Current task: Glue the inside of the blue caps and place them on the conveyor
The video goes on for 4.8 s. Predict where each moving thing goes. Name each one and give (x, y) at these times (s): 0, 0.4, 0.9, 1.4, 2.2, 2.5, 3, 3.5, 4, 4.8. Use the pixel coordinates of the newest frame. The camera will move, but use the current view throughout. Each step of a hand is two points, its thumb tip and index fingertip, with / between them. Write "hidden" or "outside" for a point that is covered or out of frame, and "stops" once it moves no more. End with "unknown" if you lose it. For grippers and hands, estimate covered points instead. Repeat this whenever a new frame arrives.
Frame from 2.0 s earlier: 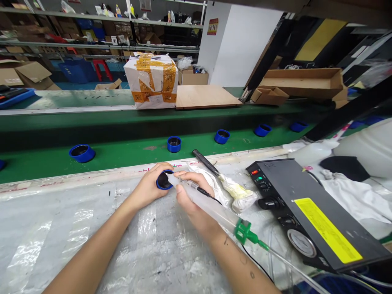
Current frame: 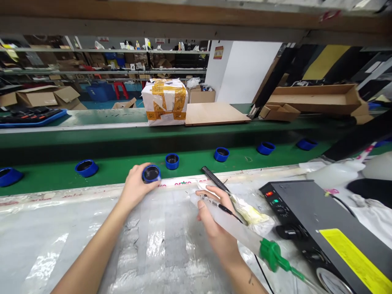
glue syringe with green adapter: (234, 228) (223, 225) (240, 226) (230, 227) (233, 232) (235, 232) (232, 230) (229, 229) (227, 231) (223, 236)
blue cap: (151, 173) (149, 161) (115, 165) stops
blue cap: (172, 161) (172, 161) (179, 176) (174, 200) stops
left hand: (159, 181)/(153, 165) (145, 168)/(138, 153) (174, 181)/(173, 179) (174, 206)/(181, 192) (174, 207)/(182, 193) (174, 208)/(182, 193) (174, 207)/(182, 193) (174, 207)/(182, 193) stops
right hand: (201, 201)/(205, 188) (197, 200)/(199, 188) (214, 196)/(216, 187) (199, 205)/(200, 200) (200, 207)/(200, 201) (201, 207)/(201, 202) (200, 208)/(198, 202) (199, 210)/(196, 205) (195, 216)/(191, 211) (188, 220)/(186, 213)

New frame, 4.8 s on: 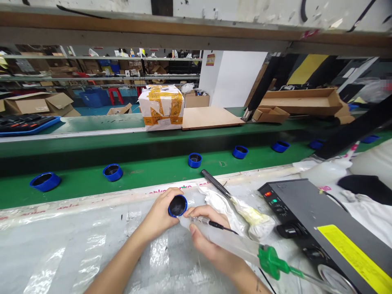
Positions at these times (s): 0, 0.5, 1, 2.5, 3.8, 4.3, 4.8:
glue syringe with green adapter: (227, 240) (225, 245) (223, 247) (226, 242) (235, 237) (246, 237) (240, 233)
blue cap: (178, 206) (177, 206) (177, 206) (177, 206) (177, 205) (168, 192) (138, 170)
left hand: (177, 216)/(184, 198) (180, 213)/(185, 198) (182, 211)/(185, 198) (181, 213)/(184, 197) (178, 213)/(185, 197) (172, 199)/(171, 181) (139, 179)/(135, 164)
right hand: (190, 227)/(188, 219) (188, 228)/(185, 219) (188, 226)/(185, 219) (191, 217)/(193, 208) (199, 214)/(198, 207) (206, 207)/(209, 194) (206, 205)/(206, 195)

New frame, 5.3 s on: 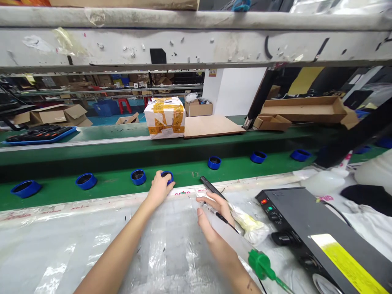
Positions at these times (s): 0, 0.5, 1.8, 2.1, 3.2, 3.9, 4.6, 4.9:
glue syringe with green adapter: (232, 237) (224, 232) (220, 239) (218, 240) (212, 248) (211, 245) (209, 242) (210, 239)
blue cap: (167, 177) (174, 206) stops
left hand: (173, 182)/(171, 184) (176, 210)/(182, 198) (174, 213)/(182, 199) (174, 213)/(181, 199) (178, 213)/(183, 200) (180, 213)/(184, 200) (172, 215)/(182, 200) (176, 213)/(183, 199)
right hand: (200, 208)/(206, 194) (196, 214)/(196, 208) (191, 219)/(191, 213) (190, 222)/(189, 215) (183, 227)/(182, 222) (181, 225)/(182, 218) (180, 221)/(182, 212) (181, 219)/(184, 210)

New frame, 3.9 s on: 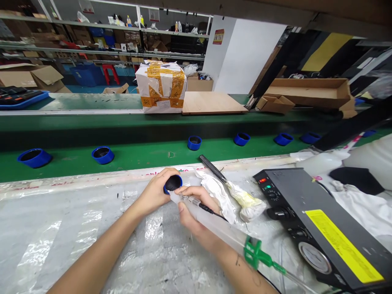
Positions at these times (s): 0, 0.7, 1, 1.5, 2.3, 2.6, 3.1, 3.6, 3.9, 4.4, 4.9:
glue syringe with green adapter: (214, 224) (213, 221) (214, 218) (215, 215) (220, 212) (222, 213) (223, 218) (222, 218) (236, 216) (234, 217) (240, 210)
blue cap: (173, 184) (182, 183) (186, 182) (187, 184) (187, 184) (186, 184) (181, 183) (177, 185) (171, 175) (140, 148) (130, 150)
blue cap: (194, 143) (194, 143) (194, 143) (194, 143) (194, 143) (194, 143) (194, 143) (194, 143) (194, 143) (194, 143) (178, 153)
left hand: (177, 190)/(181, 178) (169, 192)/(180, 177) (173, 191)/(180, 176) (175, 190)/(181, 176) (174, 189)/(180, 175) (174, 189)/(180, 178) (174, 189)/(180, 177) (173, 190)/(180, 176) (169, 182)/(171, 166) (145, 165)/(150, 146) (175, 162)/(174, 160)
right hand: (180, 204)/(183, 196) (179, 200)/(183, 190) (181, 198)/(185, 189) (184, 194)/(188, 185) (191, 189)/(195, 183) (192, 189)/(196, 182) (194, 192)/(194, 186) (192, 195)/(192, 189) (200, 192)/(205, 180) (200, 190)/(205, 179) (207, 184)/(216, 172)

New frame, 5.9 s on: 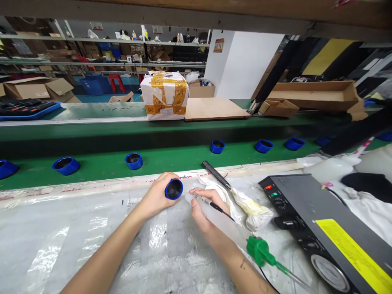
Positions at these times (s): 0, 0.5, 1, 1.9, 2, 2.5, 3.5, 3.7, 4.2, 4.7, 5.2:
blue cap: (174, 189) (176, 190) (175, 191) (175, 191) (176, 191) (178, 192) (182, 192) (182, 192) (184, 194) stops
right hand: (194, 198)/(194, 194) (194, 201)/(194, 196) (191, 204)/(191, 198) (186, 207)/(186, 203) (187, 206)/(186, 202) (184, 206)/(184, 201) (183, 205)/(183, 197) (184, 202)/(185, 194) (187, 198)/(188, 190) (192, 195)/(194, 189) (195, 193)/(195, 187)

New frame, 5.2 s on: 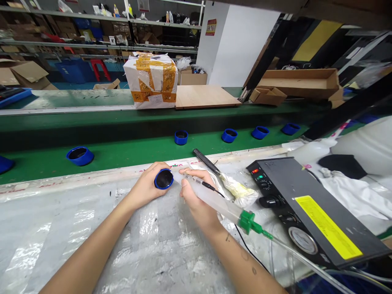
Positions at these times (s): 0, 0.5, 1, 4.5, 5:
glue syringe with green adapter: (213, 199) (213, 203) (211, 208) (226, 187) (230, 189)
blue cap: (164, 179) (164, 178) (163, 178) (109, 150) (109, 150)
right hand: (184, 179)/(184, 173) (185, 181)/(186, 176) (183, 186)/(184, 181) (201, 170)/(200, 166) (205, 168)/(203, 165)

